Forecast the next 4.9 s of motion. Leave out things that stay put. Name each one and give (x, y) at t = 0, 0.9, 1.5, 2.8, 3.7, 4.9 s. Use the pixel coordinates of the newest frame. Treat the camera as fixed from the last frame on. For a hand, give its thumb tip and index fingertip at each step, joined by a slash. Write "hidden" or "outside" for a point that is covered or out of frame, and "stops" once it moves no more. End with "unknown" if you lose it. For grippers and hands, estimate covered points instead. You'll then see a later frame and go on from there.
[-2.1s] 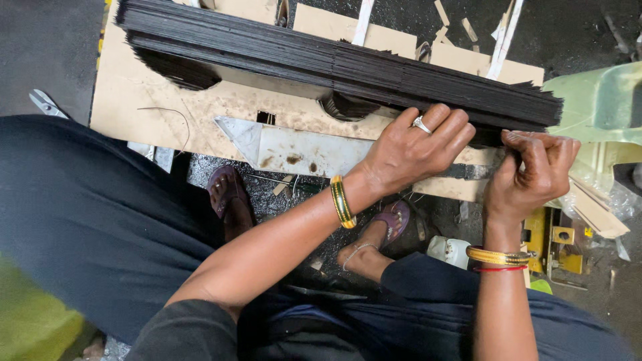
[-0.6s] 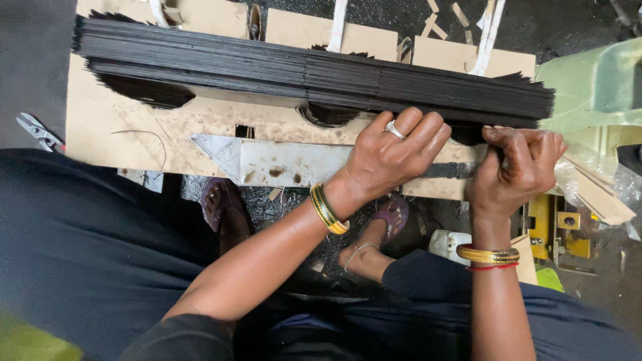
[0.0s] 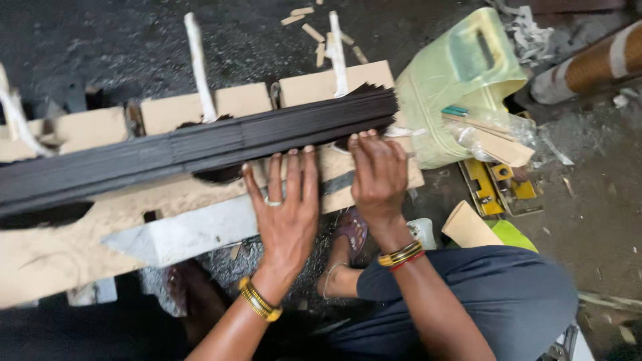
spotted trapezoid metal sheet: (206, 229) (206, 229) (190, 229) (193, 228) (184, 230) (281, 209)
left hand: (302, 191)/(304, 150) (292, 209)/(301, 168) (135, 247)/(121, 212) (151, 250)/(136, 217) (157, 249)/(126, 216) (248, 231)/(241, 204)
right hand: (358, 152)/(356, 137) (360, 161)/(352, 143) (224, 247)/(203, 196) (231, 240)/(212, 196) (234, 239)/(211, 194) (352, 192)/(331, 178)

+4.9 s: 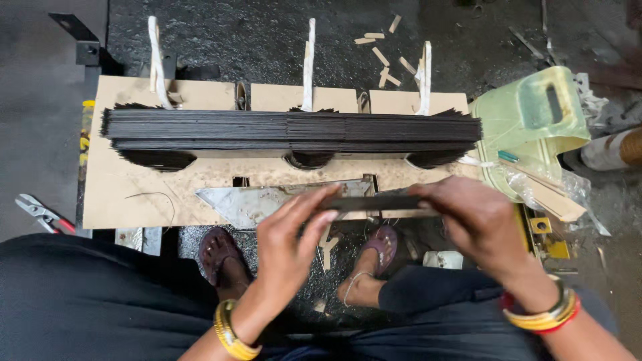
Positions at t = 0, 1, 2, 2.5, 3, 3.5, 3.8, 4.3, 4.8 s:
spotted trapezoid metal sheet: (371, 204) (424, 150) (379, 151) (373, 154) (372, 154) (375, 156) hidden hidden hidden
stained trapezoid metal sheet: (281, 204) (281, 204) (281, 204) (281, 204) (281, 204) (281, 204) (281, 204) (258, 211) (252, 209)
left hand: (331, 217)/(332, 192) (366, 199)/(375, 163) (339, 206)/(347, 180) (348, 170)/(353, 144) (352, 167)/(353, 150) (357, 158)/(355, 153) (285, 178)/(296, 156) (230, 213)/(226, 184) (230, 217)/(233, 180)
right hand: (432, 203)/(418, 186) (504, 155)/(485, 146) (439, 154)/(422, 140) (424, 152)/(429, 152) (425, 157)/(418, 155) (427, 158)/(416, 153) (404, 169)/(403, 160) (309, 227)/(304, 176) (314, 224)/(299, 178)

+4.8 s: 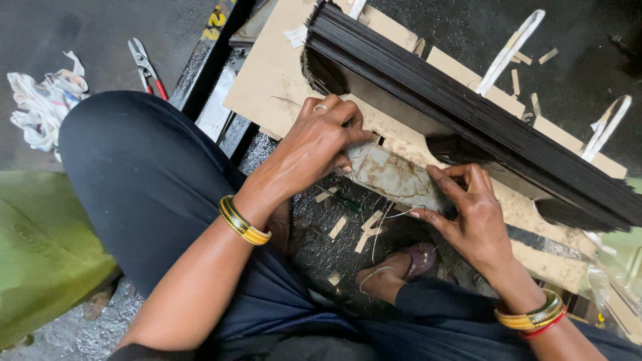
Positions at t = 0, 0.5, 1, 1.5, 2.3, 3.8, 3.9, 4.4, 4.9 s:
knife with black taped handle: (542, 244) (542, 244) (542, 244) (542, 244) (516, 268) (465, 207) (470, 206) (589, 222) (486, 178)
stained trapezoid metal sheet: (389, 174) (393, 175) (407, 177) (470, 205) (450, 113) (474, 126) (470, 127) (456, 128) (435, 113)
left hand: (348, 167)/(375, 135) (349, 165)/(376, 135) (356, 167)/(384, 132) (418, 192)/(429, 180) (396, 106)/(410, 89) (414, 129)/(442, 114) (409, 129)/(440, 116) (410, 119)/(430, 108) (406, 105)/(417, 96)
right hand: (417, 217)/(430, 167) (414, 217)/(431, 168) (412, 217)/(435, 169) (456, 237)/(488, 203) (531, 259)/(534, 241) (480, 255)/(477, 234) (487, 253)/(483, 231) (614, 227)/(635, 216) (497, 189)/(499, 157)

